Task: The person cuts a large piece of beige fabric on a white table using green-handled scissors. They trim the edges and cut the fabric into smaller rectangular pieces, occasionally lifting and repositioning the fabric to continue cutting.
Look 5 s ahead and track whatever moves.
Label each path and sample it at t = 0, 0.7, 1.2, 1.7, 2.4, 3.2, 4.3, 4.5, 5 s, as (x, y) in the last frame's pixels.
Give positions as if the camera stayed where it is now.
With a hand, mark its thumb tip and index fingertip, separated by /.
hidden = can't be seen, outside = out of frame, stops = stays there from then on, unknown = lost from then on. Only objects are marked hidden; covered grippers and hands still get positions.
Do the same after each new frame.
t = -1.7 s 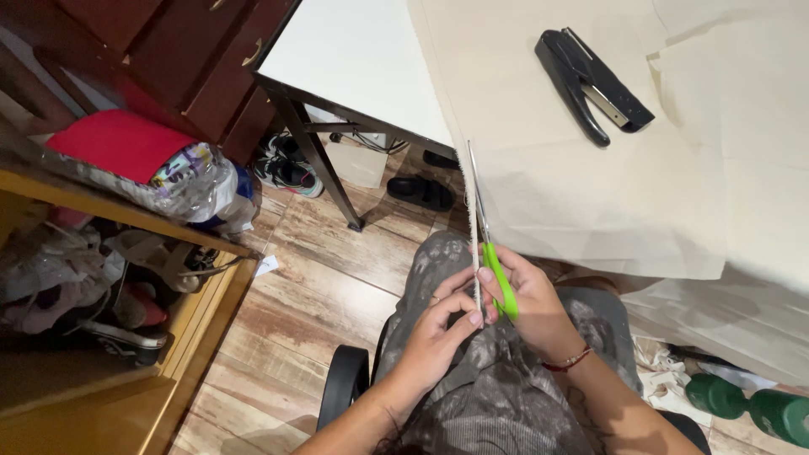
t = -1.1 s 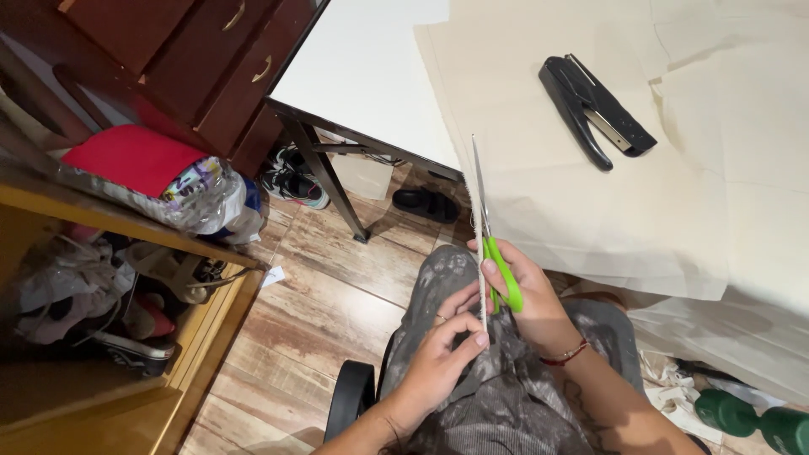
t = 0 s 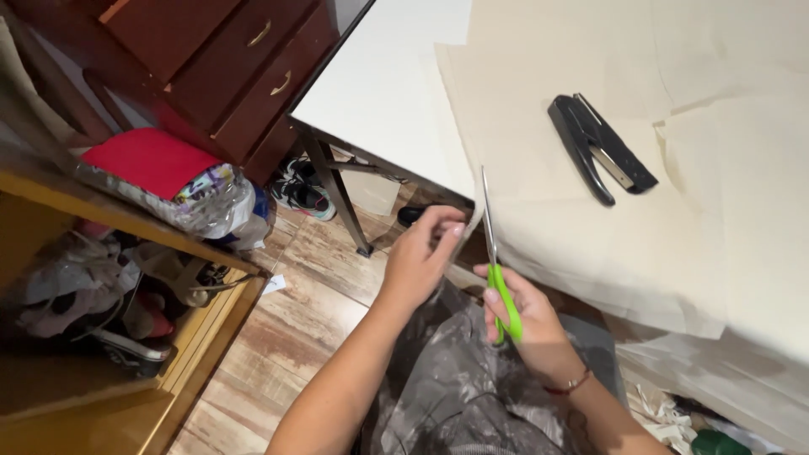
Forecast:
green-handled scissors: (496, 268) (484, 234) (488, 229) (480, 222) (479, 230) (488, 196) (486, 198) (488, 191) (485, 150)
large beige fabric: (645, 174) (609, 123) (610, 121) (604, 120) (600, 122) (611, 103) (615, 97) (612, 85) (611, 96)
thin beige fabric strip: (469, 230) (468, 219) (477, 210) (473, 201) (472, 206) (475, 196) (474, 165) (471, 142) (465, 148)
left hand: (461, 228)/(460, 221) (472, 209)/(470, 223) (474, 191)/(473, 206) (474, 184)/(465, 199) (473, 186)/(466, 201) (477, 185)/(470, 202) (464, 136)/(469, 154) (474, 104)/(458, 124) (473, 113)/(459, 131)
right hand: (486, 289)/(476, 272) (479, 250)/(474, 275) (481, 248)/(476, 259) (473, 239)/(468, 251) (468, 246)/(459, 249) (475, 209)/(467, 223) (478, 221)/(468, 210) (479, 212)/(467, 203) (477, 163)/(462, 167)

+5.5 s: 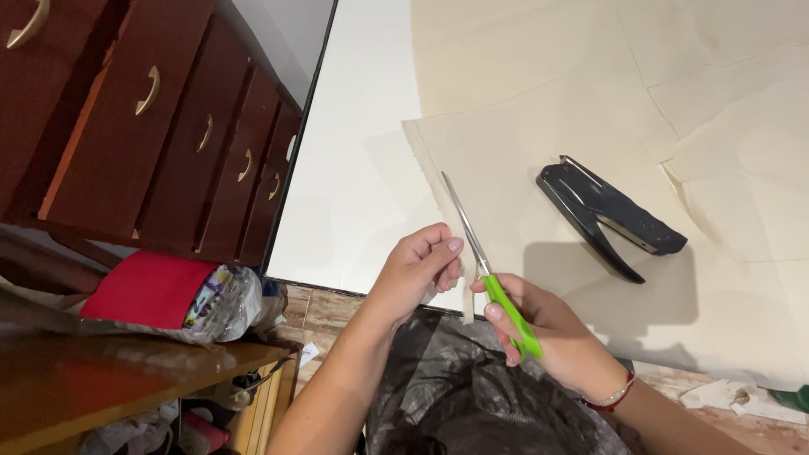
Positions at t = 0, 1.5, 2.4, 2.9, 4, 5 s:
green-handled scissors: (489, 276) (473, 240) (460, 211) (457, 209) (561, 151) (667, 171)
black stapler: (607, 214) (607, 214) (607, 214) (607, 214) (607, 214) (644, 193)
large beige fabric: (617, 190) (614, 180) (618, 169) (619, 165) (626, 158) (758, 180)
thin beige fabric strip: (468, 281) (463, 264) (449, 249) (448, 245) (361, 265) hidden
left hand: (460, 241)/(454, 264) (443, 215)/(416, 166) (442, 215)/(415, 164) (443, 214)/(416, 163) (346, 276)/(305, 206) (466, 183)/(454, 156)
right hand: (486, 308)/(470, 292) (471, 264)/(459, 262) (456, 230)/(445, 232) (450, 231)/(439, 226) (533, 202)/(533, 157) (636, 223)/(677, 152)

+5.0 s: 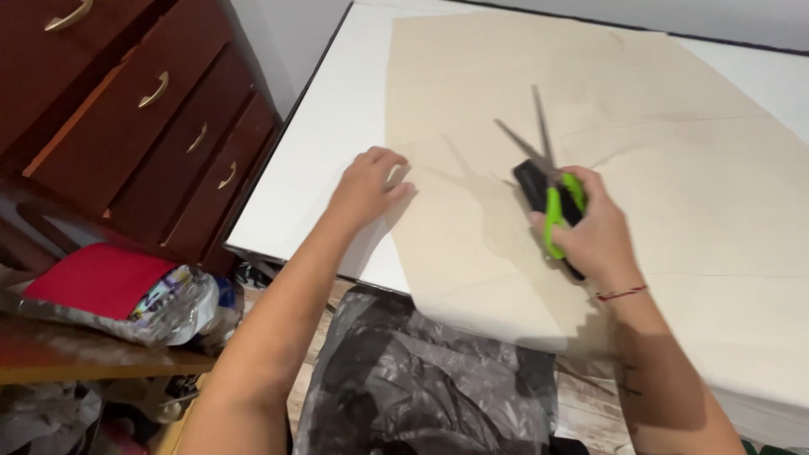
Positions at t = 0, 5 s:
green-handled scissors: (554, 183) outside
black stapler: (541, 202) outside
large beige fabric: (600, 183) (630, 237)
left hand: (409, 184)/(403, 164) (473, 214)/(445, 194)
right hand: (531, 221)/(562, 172) outside

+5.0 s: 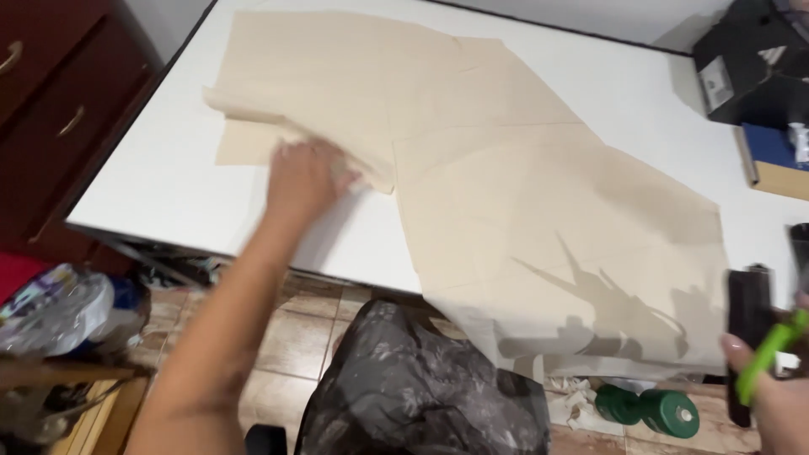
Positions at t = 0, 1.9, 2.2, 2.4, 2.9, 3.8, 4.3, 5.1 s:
green-handled scissors: (777, 348) hidden (682, 220) (554, 163) (529, 293) (541, 415) (517, 415) (454, 331)
black stapler: (748, 329) hidden hidden (567, 207) (559, 200) stops
large beige fabric: (480, 183) (470, 167) (461, 170) (461, 174) (448, 186) (441, 194) (457, 198) (444, 184)
left hand: (358, 176)/(334, 159) (476, 331)/(486, 331) (467, 328)/(476, 331) (465, 333)/(477, 331) (449, 331)/(467, 306) (434, 299)/(440, 273) (443, 291)/(445, 300) (436, 303)/(436, 315)

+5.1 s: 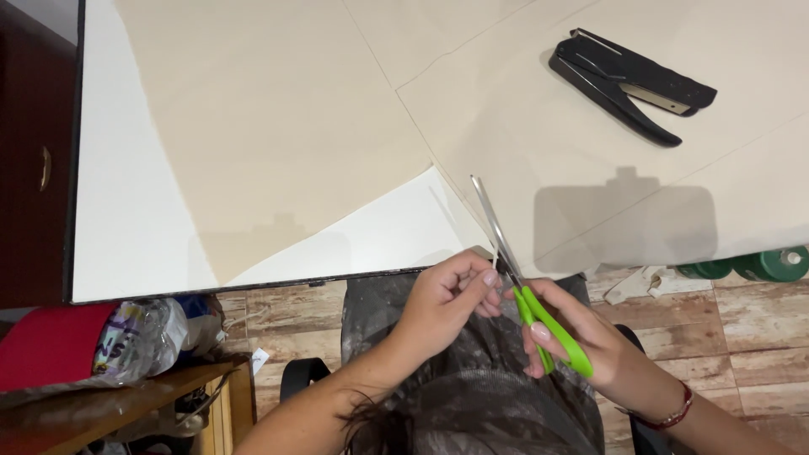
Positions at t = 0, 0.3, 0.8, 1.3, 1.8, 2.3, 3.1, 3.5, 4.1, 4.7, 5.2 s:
green-handled scissors: (522, 289) (519, 290) (521, 290) (520, 282) (507, 254) (505, 255) (490, 223) (486, 220) (467, 182) stops
large beige fabric: (461, 120) (457, 119) (450, 121) (448, 117) (444, 113) (441, 109) (437, 99) (436, 95) (435, 87) (431, 83) (434, 62)
left hand: (495, 275)/(498, 288) (494, 275)/(496, 288) (495, 277)/(496, 292) (493, 282)/(495, 294) (491, 288)/(490, 301) (488, 288)/(484, 304) (480, 293)/(475, 307) (471, 294)/(468, 304) (460, 292)/(457, 298) (437, 293)/(420, 292) (390, 266)/(389, 270)
right hand: (531, 329)/(514, 293) (526, 331)/(512, 299) (523, 330)/(505, 299) (520, 323)/(506, 295) (509, 293)/(494, 268) (505, 294)/(490, 266) (490, 254)/(477, 240) (485, 255)/(471, 233) (468, 212)/(460, 204) (465, 218)/(457, 203) (469, 211)/(457, 197)

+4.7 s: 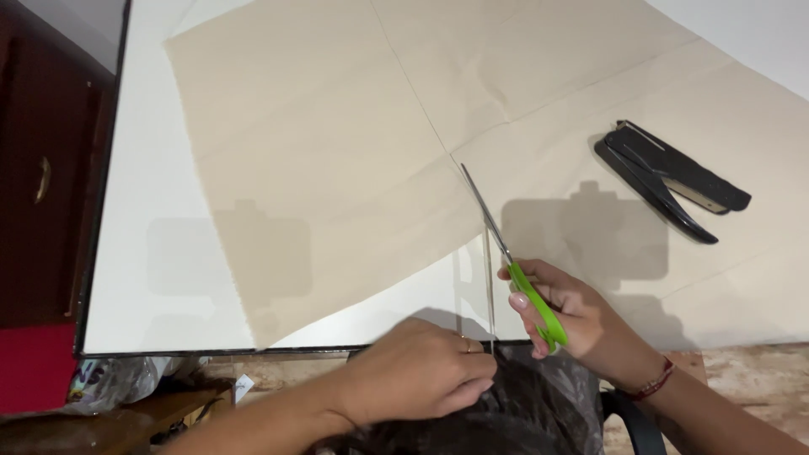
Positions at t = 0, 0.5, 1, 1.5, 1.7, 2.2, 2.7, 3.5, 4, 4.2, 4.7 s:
green-handled scissors: (512, 264) (512, 261) (498, 236) (497, 238) (493, 229) (482, 209) (472, 196) (464, 182) (446, 147) (444, 145) (437, 145)
large beige fabric: (490, 167) (495, 147) (482, 142) stops
left hand: (487, 384)/(467, 379) (440, 352)/(438, 355) (431, 373)/(426, 378) (427, 376)/(421, 384) (426, 373)/(415, 380) (417, 373)/(411, 379) (411, 376)/(411, 376) (409, 376)/(417, 368) (412, 373)/(414, 366) (410, 379)/(416, 368) (413, 378)/(418, 372)
right hand: (510, 298)/(497, 277) (515, 293)/(497, 271) (500, 265)/(487, 257) (496, 271)/(483, 260) (491, 257)/(479, 243) (479, 237)/(465, 230) (470, 231)/(459, 215) (458, 210)/(451, 202) (442, 166)/(440, 181) (437, 166)/(437, 178) (431, 167)/(424, 170)

